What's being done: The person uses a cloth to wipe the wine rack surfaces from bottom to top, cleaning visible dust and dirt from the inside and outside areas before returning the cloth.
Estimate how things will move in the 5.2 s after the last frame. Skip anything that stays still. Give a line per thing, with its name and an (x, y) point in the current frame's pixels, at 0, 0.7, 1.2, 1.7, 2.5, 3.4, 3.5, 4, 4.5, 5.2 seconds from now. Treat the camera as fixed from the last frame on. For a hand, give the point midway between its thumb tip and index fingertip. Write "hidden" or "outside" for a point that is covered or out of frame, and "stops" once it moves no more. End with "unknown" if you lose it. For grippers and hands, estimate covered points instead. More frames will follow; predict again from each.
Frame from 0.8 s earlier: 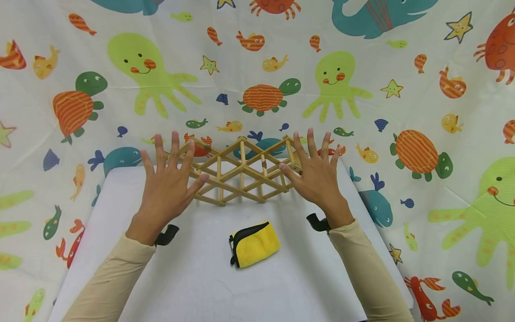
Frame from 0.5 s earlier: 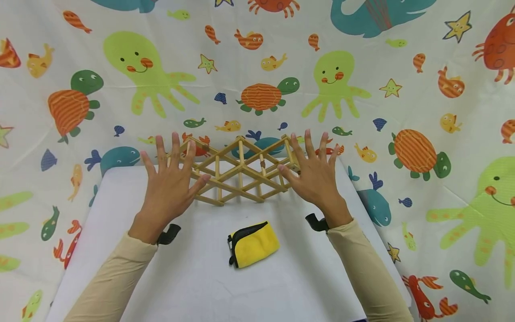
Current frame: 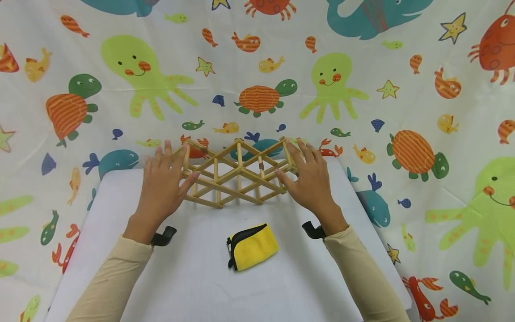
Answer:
yellow cloth with black trim: (253, 247) (253, 247) (253, 247) (253, 247) (254, 250) (259, 257) (261, 258) (261, 240) (283, 199) (297, 183)
right hand: (277, 156) (267, 189) (257, 215) (248, 233) (247, 239) (253, 254) (254, 256) (256, 236) (279, 192) (299, 175)

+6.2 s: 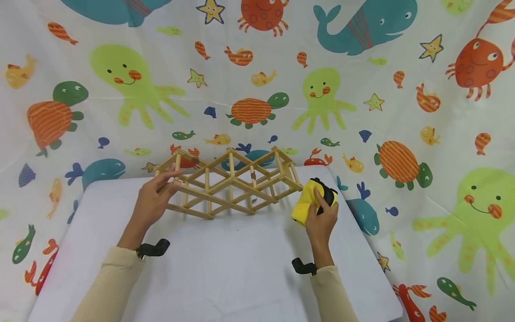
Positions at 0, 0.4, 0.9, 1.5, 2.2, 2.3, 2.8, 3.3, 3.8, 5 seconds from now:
yellow cloth with black trim: (312, 202) (294, 189) (311, 203) (259, 190) (260, 201) (254, 197) (255, 199) (284, 219) (281, 217) (271, 208)
right hand: (309, 194) (292, 185) (308, 195) (253, 186) (253, 194) (247, 192) (249, 194) (277, 210) (277, 210) (267, 201)

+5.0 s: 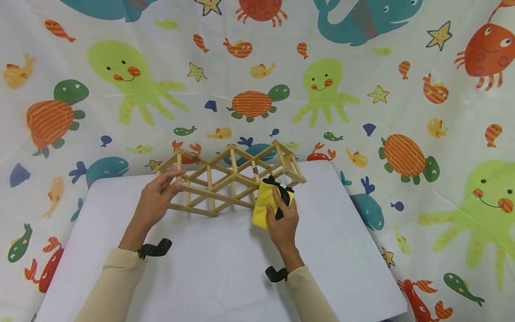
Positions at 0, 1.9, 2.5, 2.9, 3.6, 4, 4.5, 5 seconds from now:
yellow cloth with black trim: (271, 203) (282, 208) (275, 212) (244, 203) (231, 204) (226, 210) (228, 220) (248, 218)
right hand: (268, 196) (284, 196) (269, 204) (241, 198) (224, 198) (220, 201) (220, 212) (244, 209)

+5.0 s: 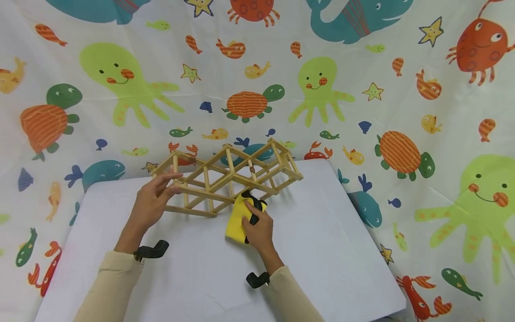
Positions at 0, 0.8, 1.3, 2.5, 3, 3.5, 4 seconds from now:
yellow cloth with black trim: (244, 218) (247, 210) (247, 211) (211, 209) (196, 205) (239, 218) (235, 217)
left hand: (175, 180) (167, 174) (172, 165) (176, 168) stops
right hand: (240, 209) (242, 203) (240, 205) (203, 204) (189, 204) (229, 212) (230, 211)

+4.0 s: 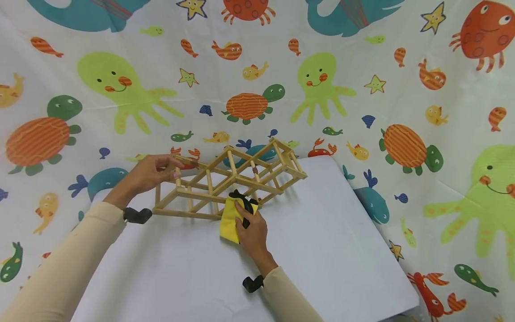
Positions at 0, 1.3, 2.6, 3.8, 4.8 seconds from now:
yellow cloth with black trim: (237, 217) (179, 215) (168, 236) (174, 230) (200, 233)
right hand: (232, 212) (170, 212) (153, 231) (166, 227) (192, 226)

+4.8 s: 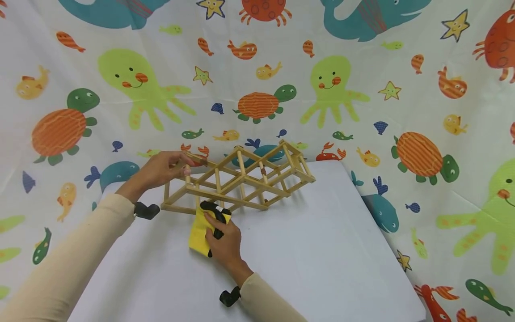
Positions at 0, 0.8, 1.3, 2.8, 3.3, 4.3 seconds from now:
yellow cloth with black trim: (208, 229) (215, 231) (216, 230) (230, 219) (257, 220) (267, 217)
right hand: (200, 222) (210, 223) (210, 223) (223, 215) (251, 212) (264, 208)

